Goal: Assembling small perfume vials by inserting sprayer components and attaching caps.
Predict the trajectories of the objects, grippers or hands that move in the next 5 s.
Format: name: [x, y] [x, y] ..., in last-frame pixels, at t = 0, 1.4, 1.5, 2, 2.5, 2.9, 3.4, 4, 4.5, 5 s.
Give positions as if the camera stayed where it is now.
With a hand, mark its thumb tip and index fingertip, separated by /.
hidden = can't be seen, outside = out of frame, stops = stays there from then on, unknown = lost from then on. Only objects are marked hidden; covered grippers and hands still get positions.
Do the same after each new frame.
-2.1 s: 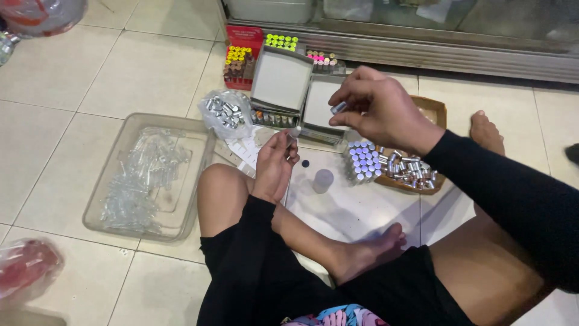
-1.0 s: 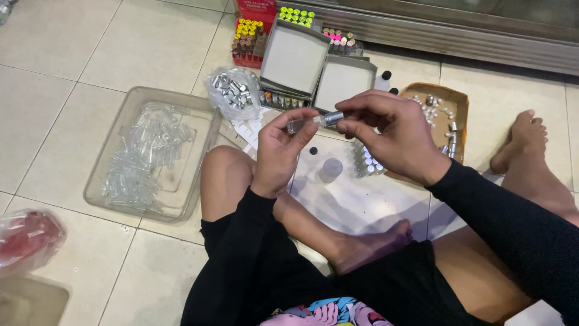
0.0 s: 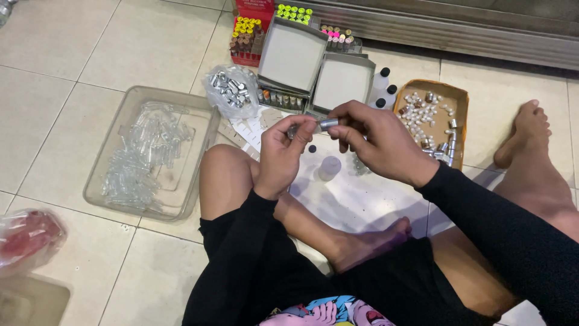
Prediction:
small clear glass vial: [302, 129] [312, 127] [314, 126] [321, 122] [391, 66] [348, 107] [368, 98] [321, 134] [359, 101] [316, 146]
silver metal vial cap: [328, 124] [337, 121] [338, 120] [343, 108] [427, 49] [361, 91] [401, 84] [332, 120] [389, 87] [329, 138]
left hand: [312, 122]/[315, 120] [325, 133]/[316, 115] [321, 129]/[315, 116] [335, 128]/[315, 117] [251, 106]/[272, 90] [264, 107]/[296, 89] [261, 116]/[288, 97] [269, 117]/[297, 98] [253, 120]/[276, 100] [271, 112]/[298, 81]
right hand: [333, 128]/[330, 121] [339, 117]/[332, 124] [339, 116]/[333, 122] [345, 102]/[336, 95] [411, 55]/[425, 20] [334, 129]/[352, 65] [357, 110]/[401, 53] [311, 150]/[326, 96] [346, 111]/[389, 56] [311, 160]/[328, 113]

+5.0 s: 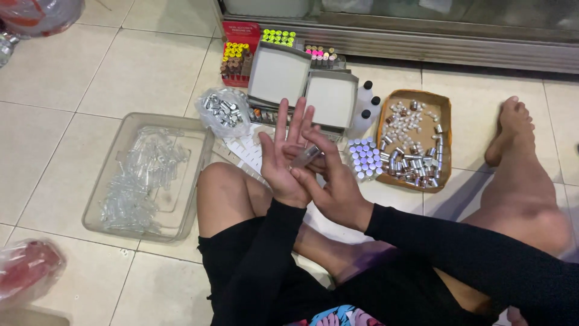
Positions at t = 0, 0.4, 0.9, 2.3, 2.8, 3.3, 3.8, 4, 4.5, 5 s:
small clear glass vial: [301, 160] [297, 155] [338, 119] [326, 124] [296, 163] [307, 142] [332, 127] [298, 157] [330, 123] [299, 162]
silver metal vial cap: [313, 151] [307, 144] [367, 105] [351, 108] [305, 151] [320, 128] [359, 114] [307, 143] [356, 109] [308, 152]
left hand: [257, 130]/[282, 100] [249, 133]/[273, 103] [236, 141]/[260, 115] [237, 143]/[266, 120] [245, 135]/[279, 107] [243, 143]/[271, 118] [238, 142]/[263, 120] [243, 140]/[270, 116] [236, 142]/[261, 124] [258, 133]/[277, 112]
right hand: [298, 173]/[310, 129] [288, 168]/[294, 123] [331, 127]/[365, 78] [314, 135]/[347, 76] [286, 179]/[295, 131] [298, 154]/[313, 98] [322, 134]/[354, 89] [289, 170]/[298, 117] [322, 131]/[353, 84] [291, 177]/[302, 128]

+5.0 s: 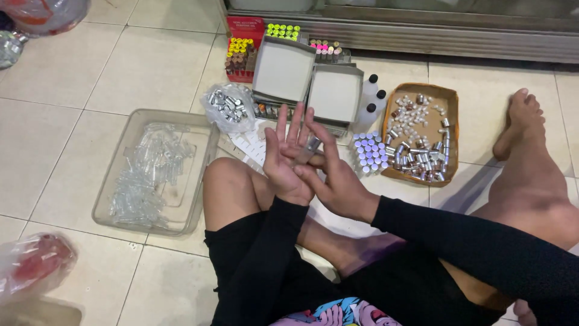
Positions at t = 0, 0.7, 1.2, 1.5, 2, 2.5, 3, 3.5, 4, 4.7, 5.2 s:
small clear glass vial: [304, 155] [303, 153] [316, 133] [305, 151] [333, 112] [307, 149] [308, 144] [349, 107] [308, 151] [309, 151] [329, 121]
silver metal vial cap: [313, 144] [312, 143] [331, 117] [314, 139] [356, 95] [320, 137] [317, 131] [376, 93] [317, 140] [321, 140] [352, 104]
left hand: [263, 126]/[282, 106] [255, 126]/[281, 104] [253, 131]/[278, 112] [259, 127]/[280, 107] [242, 137]/[265, 121] [252, 131]/[278, 113] [256, 130]/[283, 113] [252, 133]/[273, 116] [264, 129]/[289, 104] [269, 124]/[292, 103] [253, 132]/[278, 113]
right hand: [296, 169]/[307, 120] [294, 169]/[306, 123] [306, 145]/[324, 88] [298, 165]/[306, 115] [325, 121]/[349, 70] [302, 159]/[316, 114] [299, 160]/[309, 107] [340, 112]/[376, 69] [300, 165]/[311, 120] [305, 166]/[318, 118] [318, 132]/[347, 74]

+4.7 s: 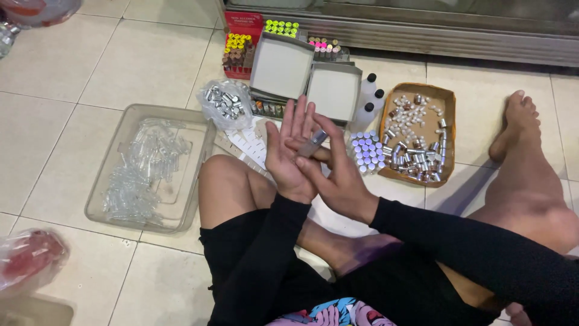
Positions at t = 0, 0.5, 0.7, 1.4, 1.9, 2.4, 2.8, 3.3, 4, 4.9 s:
small clear glass vial: [307, 149] [327, 117] [306, 149] [313, 139] [301, 150] [332, 110] [343, 107] [308, 150] [313, 149] [328, 124]
silver metal vial cap: [318, 138] [351, 101] [318, 138] [333, 123] [309, 136] [354, 91] [372, 87] [326, 138] [335, 139] [344, 111]
left hand: [266, 121]/[290, 99] [250, 128]/[275, 109] [259, 120]/[286, 96] [248, 128]/[281, 107] [255, 125]/[284, 108] [251, 130]/[273, 111] [247, 127]/[268, 112] [264, 123]/[286, 96] [262, 126]/[285, 96] [265, 130]/[281, 107]
right hand: [302, 164]/[316, 115] [315, 129]/[346, 70] [298, 163]/[313, 113] [306, 150]/[329, 97] [295, 164]/[301, 110] [324, 116]/[347, 70] [342, 108]/[365, 65] [310, 146]/[315, 130] [321, 148]/[330, 129] [325, 127]/[333, 105]

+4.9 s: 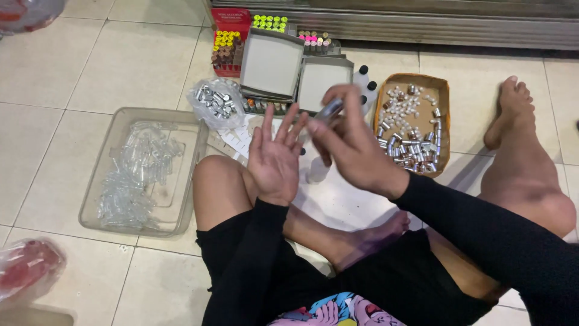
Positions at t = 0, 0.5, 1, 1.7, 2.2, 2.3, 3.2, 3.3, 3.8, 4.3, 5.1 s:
small clear glass vial: [318, 121] [318, 133] [295, 151] [294, 154] [313, 116] [299, 140] [315, 116] [329, 114] [296, 149] [326, 106] [326, 121]
silver metal vial cap: [333, 108] [343, 123] [308, 133] [299, 140] [335, 101] [316, 126] [332, 97] [356, 98] [303, 135] [350, 88] [351, 108]
left hand: [255, 129]/[271, 105] [254, 128]/[268, 101] [261, 126]/[278, 98] [266, 125]/[280, 95] [242, 131]/[256, 109] [245, 126]/[260, 101] [244, 130]/[246, 109] [239, 134]/[245, 115] [257, 127]/[256, 106] [245, 134]/[247, 110] [247, 130]/[248, 107]
right hand: [315, 124]/[322, 102] [321, 131]/[333, 115] [292, 153]/[299, 127] [287, 163]/[285, 124] [311, 126]/[323, 74] [300, 149]/[310, 105] [305, 131]/[319, 70] [318, 124]/[346, 72] [289, 162]/[291, 107] [316, 114]/[339, 64] [313, 130]/[347, 75]

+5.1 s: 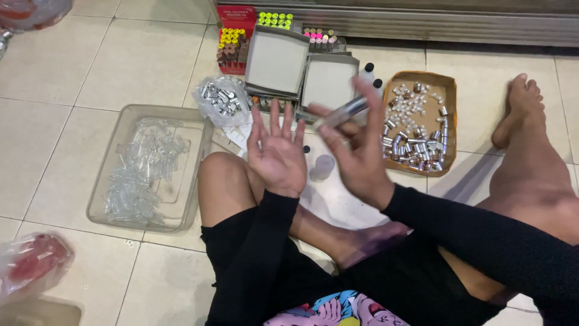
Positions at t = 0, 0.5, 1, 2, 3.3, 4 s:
small clear glass vial: [332, 120] [304, 147] [336, 109] [308, 149] [313, 149] [388, 164]
silver metal vial cap: [357, 106] [312, 134] [361, 91] [321, 132] [324, 138] [400, 157]
left hand: [253, 127]/[254, 105] [259, 122]/[257, 97] [249, 129]/[247, 107] [270, 129]/[272, 97] [307, 129]/[271, 94] [278, 144]/[284, 131]
right hand: [319, 128]/[354, 74] [297, 162]/[302, 110] [327, 119]/[356, 64] [307, 151]/[309, 129] [328, 134]/[320, 139] [394, 166]/[395, 159]

